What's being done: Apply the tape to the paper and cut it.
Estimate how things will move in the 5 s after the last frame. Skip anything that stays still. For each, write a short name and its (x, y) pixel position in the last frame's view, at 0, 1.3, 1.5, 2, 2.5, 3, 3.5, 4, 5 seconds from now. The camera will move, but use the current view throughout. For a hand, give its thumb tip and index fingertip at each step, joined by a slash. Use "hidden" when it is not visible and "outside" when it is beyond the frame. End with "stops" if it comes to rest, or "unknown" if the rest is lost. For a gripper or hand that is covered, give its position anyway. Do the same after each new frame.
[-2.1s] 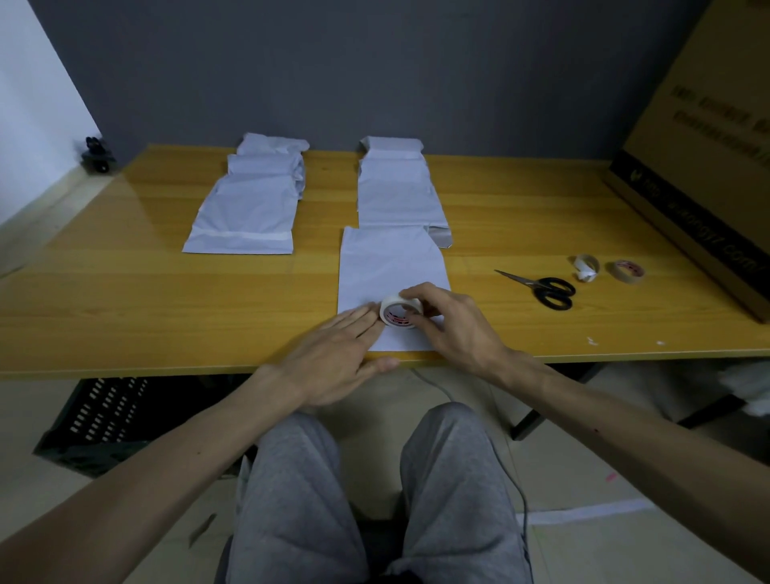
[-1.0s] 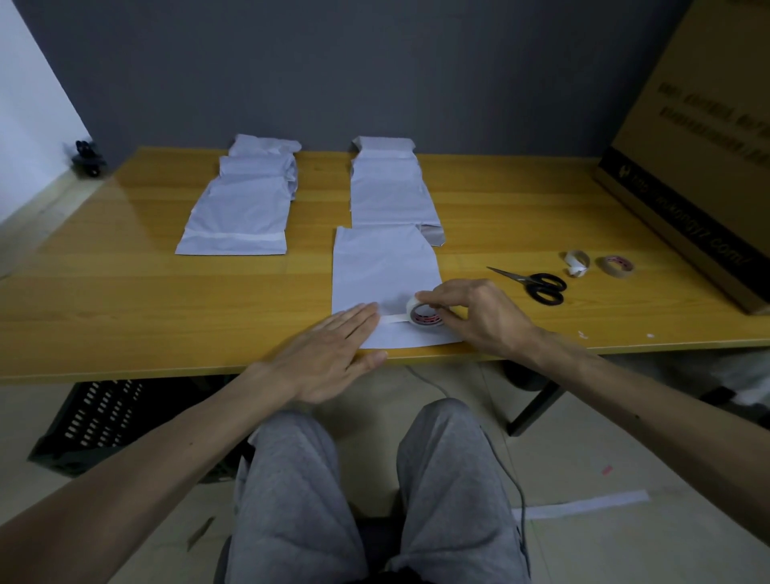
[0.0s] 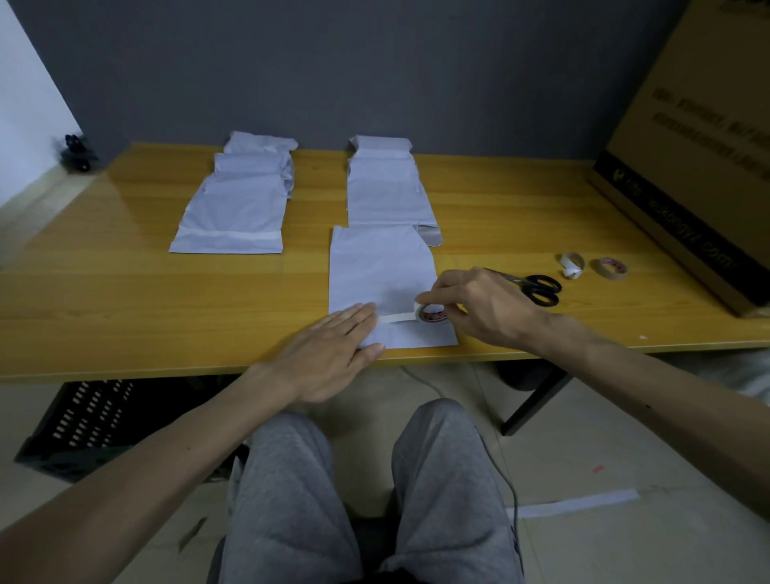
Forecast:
white tape roll: (433, 311) (412, 310) (412, 309) (410, 310) (412, 308) (422, 308) (447, 312) (458, 311) (442, 314)
left hand: (382, 347)/(380, 306) (391, 344)/(382, 307) (393, 351)/(386, 308) (398, 351)/(394, 307) (408, 356)/(398, 306) stops
right hand: (451, 301)/(418, 297) (423, 304)/(401, 301) (426, 300)/(403, 283) (419, 308)/(405, 292) (423, 307)/(409, 286) (436, 306)/(418, 290) (461, 309)/(438, 297) (475, 307)/(446, 308) (459, 302)/(431, 307)

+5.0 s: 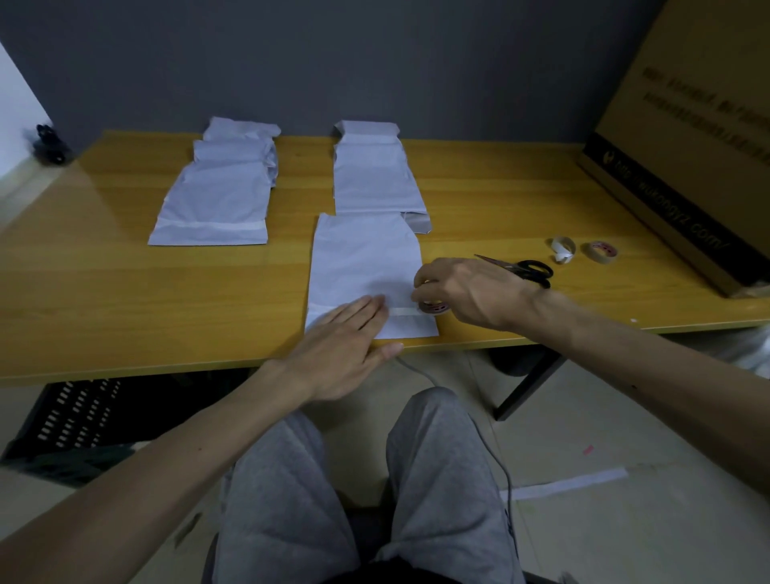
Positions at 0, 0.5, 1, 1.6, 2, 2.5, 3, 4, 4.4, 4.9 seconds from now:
white tape roll: (433, 302) (433, 302) (438, 303) (438, 299) (444, 300) (450, 301) stops
left hand: (399, 345)/(390, 299) (409, 330)/(395, 296) (424, 332)/(415, 298) (430, 340)/(422, 299) (430, 341)/(422, 300) (431, 342)/(421, 300) (439, 336)/(427, 294) (441, 341)/(436, 299) stops
right hand: (450, 290)/(422, 296) (451, 295)/(431, 299) (448, 296)/(428, 292) (451, 296)/(434, 286) (456, 298)/(436, 290) (464, 297)/(441, 291) (469, 298)/(445, 287) (469, 290)/(441, 277) (471, 290)/(451, 285) (481, 292)/(454, 285)

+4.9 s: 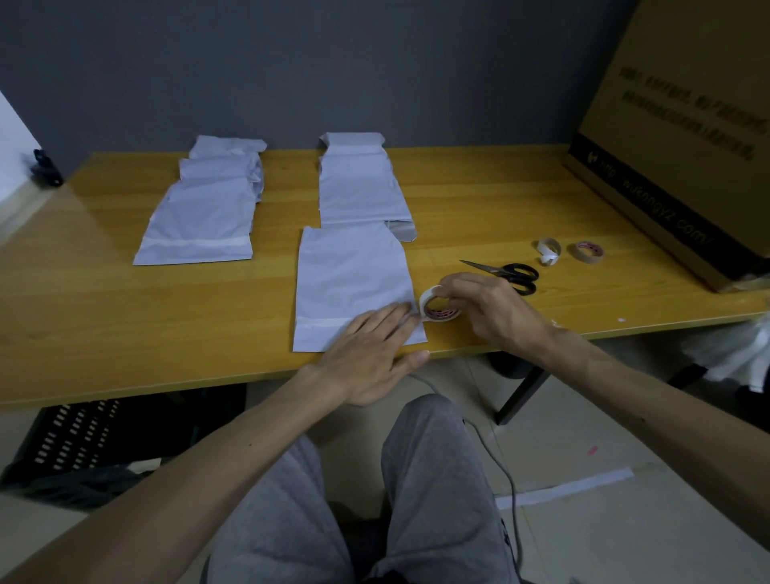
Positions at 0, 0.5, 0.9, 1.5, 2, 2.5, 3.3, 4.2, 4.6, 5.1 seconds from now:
white tape roll: (439, 305) (439, 304) (442, 292) (449, 276) (444, 262) (446, 260) stops
black-handled scissors: (509, 275) (509, 275) (509, 275) (506, 273) (504, 285) (508, 283) (486, 291) (476, 290) stops
left hand: (425, 349)/(420, 307) (426, 338)/(424, 308) (420, 300)/(419, 275) (436, 270)/(433, 274) (429, 254)/(429, 260) (431, 252)/(429, 254) stops
right hand: (464, 298)/(437, 292) (451, 295)/(434, 288) (454, 284)/(437, 267) (520, 281)/(523, 281) (515, 292)/(531, 298) (507, 293)/(537, 298) (475, 299)/(512, 303) (467, 302)/(502, 300) stops

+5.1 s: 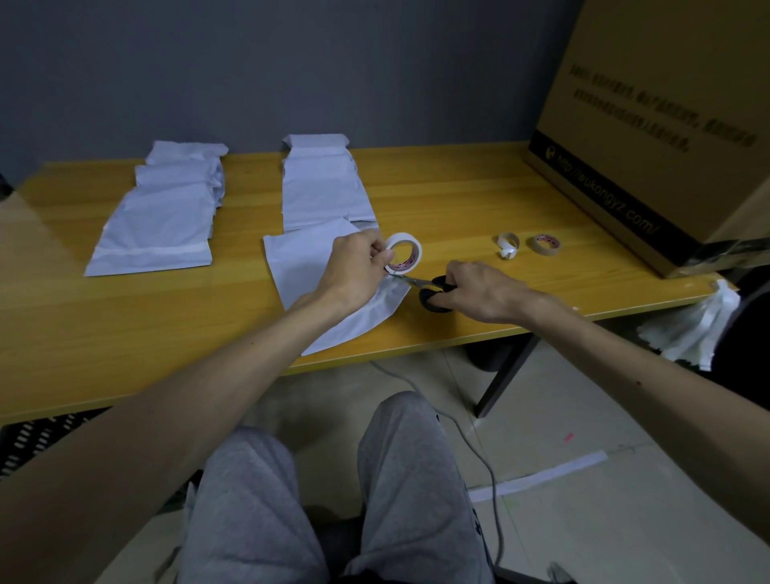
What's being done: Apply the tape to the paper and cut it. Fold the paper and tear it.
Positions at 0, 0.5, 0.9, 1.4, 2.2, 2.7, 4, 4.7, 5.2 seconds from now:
white tape roll: (401, 253) (376, 274) (366, 280) (371, 271) (411, 275) stops
black-handled scissors: (428, 287) (435, 292) (457, 279) hidden hidden (451, 276) stops
left hand: (388, 247)/(383, 253) (363, 275)/(364, 282) (352, 282)/(353, 287) (357, 267)/(360, 278) (393, 311)/(401, 281) (395, 309)/(394, 295) (398, 284)/(390, 285) (396, 286)/(400, 280) (393, 293)/(395, 291)
right hand: (426, 297)/(453, 297) (433, 301)/(457, 303) (460, 285)/(474, 287) (401, 257)/(403, 248) (420, 264)/(431, 273) (400, 307)/(403, 314) (408, 292)/(399, 289) (404, 291)/(398, 290) (403, 299)/(396, 304)

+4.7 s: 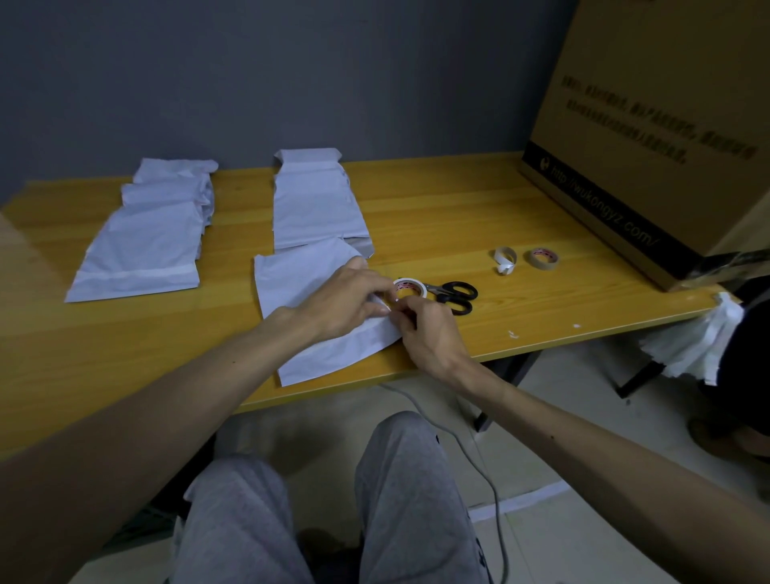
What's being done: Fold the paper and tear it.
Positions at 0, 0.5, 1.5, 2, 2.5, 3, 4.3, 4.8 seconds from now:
white paper envelope: (320, 305) (320, 306) (325, 310) (302, 304) (301, 308) stops
left hand: (390, 307)/(394, 300) (387, 314)/(390, 312) (304, 337)/(304, 310) (265, 331)/(280, 305) (264, 336)/(275, 309) (263, 345)/(271, 313) (247, 346)/(263, 317) (250, 345)/(266, 317)
right hand: (399, 312)/(393, 311) (398, 320)/(391, 326) (390, 320)/(409, 332) (293, 326)/(307, 294) (269, 339)/(287, 295) (263, 346)/(282, 297) (298, 344)/(317, 287) (321, 340)/(333, 277)

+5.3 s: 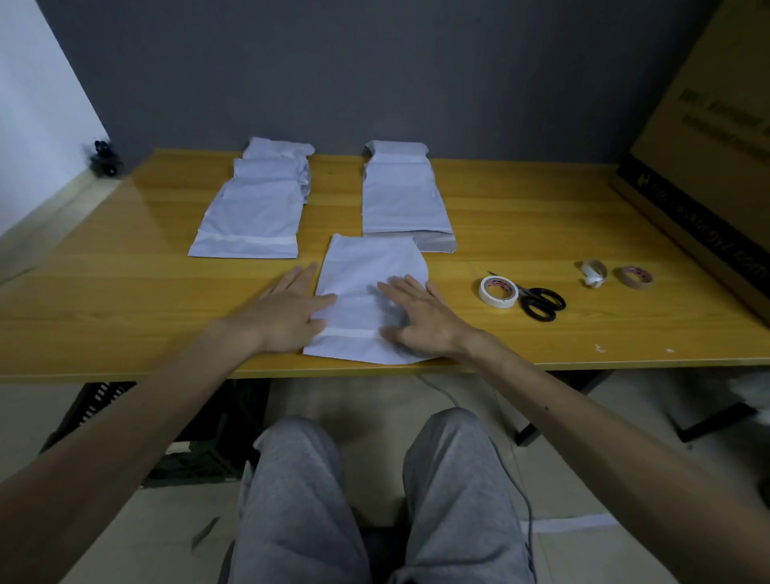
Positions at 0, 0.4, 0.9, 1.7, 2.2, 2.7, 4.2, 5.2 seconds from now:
white paper envelope: (372, 296) (375, 296) (379, 298) (379, 298) (387, 290) (387, 290) (376, 311) (269, 279)
left hand: (327, 316)/(339, 287) (372, 318)/(371, 289) (369, 323)/(368, 289) (371, 322)/(372, 290) (377, 310)/(375, 281) (377, 312)/(374, 282) (342, 264)/(332, 244) (223, 208)/(226, 197)
right hand: (381, 327)/(379, 277) (383, 331)/(378, 287) (387, 333)/(384, 279) (427, 336)/(426, 280) (439, 322)/(443, 270) (444, 325)/(438, 274) (406, 262)/(408, 263) (321, 206)/(314, 216)

